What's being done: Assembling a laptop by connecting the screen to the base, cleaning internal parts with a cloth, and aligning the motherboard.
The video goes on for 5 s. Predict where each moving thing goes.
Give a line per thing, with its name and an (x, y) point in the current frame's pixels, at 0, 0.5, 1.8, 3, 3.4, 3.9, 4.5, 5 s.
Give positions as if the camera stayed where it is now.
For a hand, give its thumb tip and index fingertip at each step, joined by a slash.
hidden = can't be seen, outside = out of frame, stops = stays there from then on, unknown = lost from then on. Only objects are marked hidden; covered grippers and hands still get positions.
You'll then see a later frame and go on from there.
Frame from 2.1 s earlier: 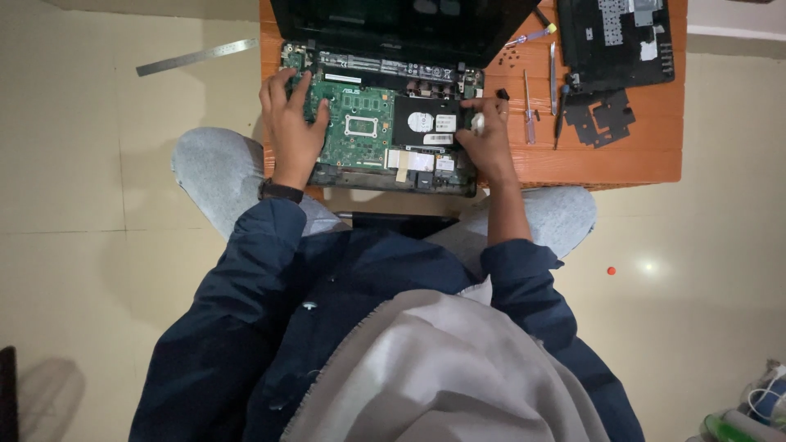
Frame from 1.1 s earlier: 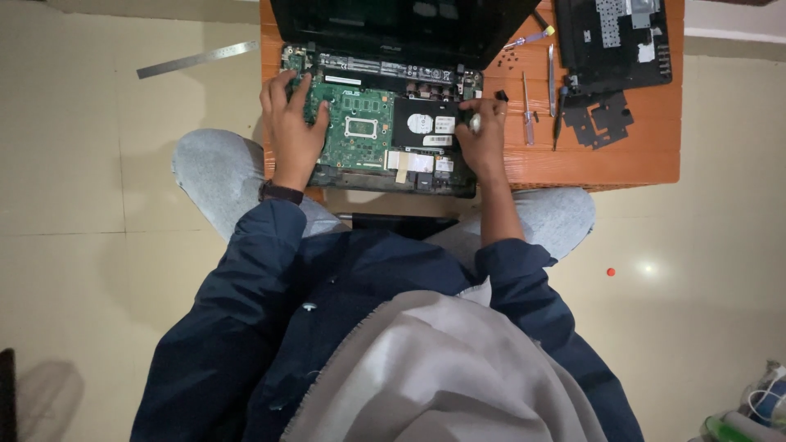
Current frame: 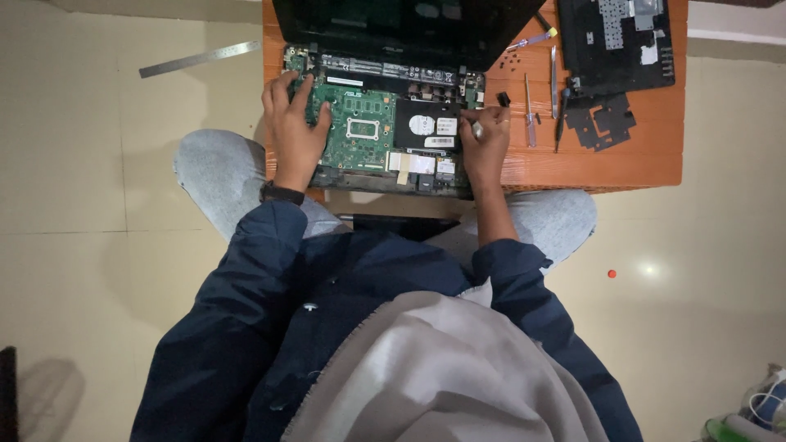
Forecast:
right hand: (463, 123)/(464, 120) (472, 131)/(463, 126) (475, 133)/(464, 126) (474, 136)/(465, 133) (474, 133)/(466, 132) (475, 135)/(462, 127) stops

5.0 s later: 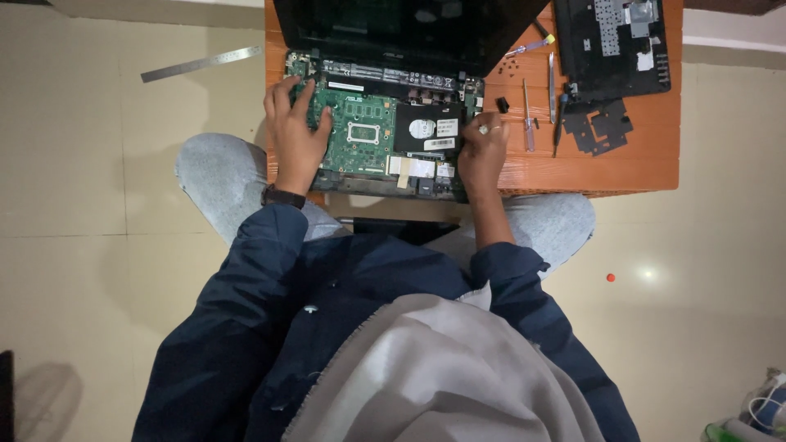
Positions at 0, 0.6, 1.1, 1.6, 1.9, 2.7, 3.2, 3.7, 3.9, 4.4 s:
left hand: (325, 111)/(314, 84) (325, 111)/(313, 83) (325, 111)/(312, 83) (341, 121)/(334, 93) (340, 128)/(333, 92) (303, 130)/(283, 91) (313, 136)/(305, 103) (317, 135)/(306, 110) (316, 135)/(306, 110) (335, 134)/(333, 99)
right hand: (475, 144)/(461, 138) (474, 144)/(462, 142) (473, 142)/(459, 138) (471, 137)/(465, 115) (472, 138)/(466, 117) (466, 136)/(459, 117) (470, 134)/(463, 117) stops

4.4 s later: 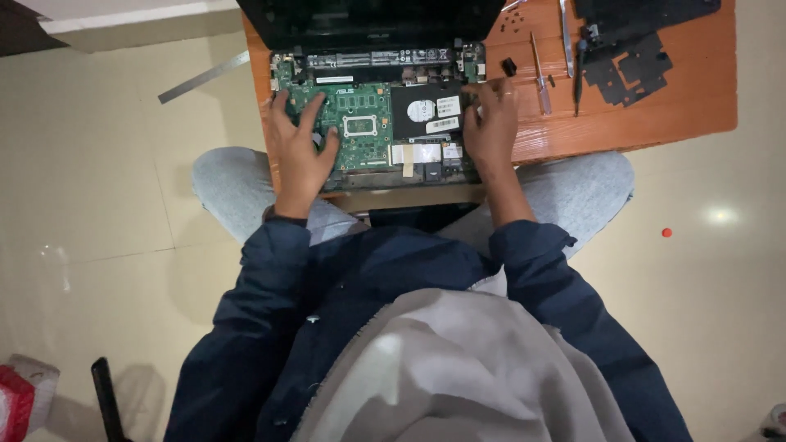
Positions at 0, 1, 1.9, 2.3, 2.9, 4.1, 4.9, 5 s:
left hand: (330, 132)/(321, 95) (334, 130)/(322, 102) (333, 129)/(321, 100) (348, 137)/(351, 107) stops

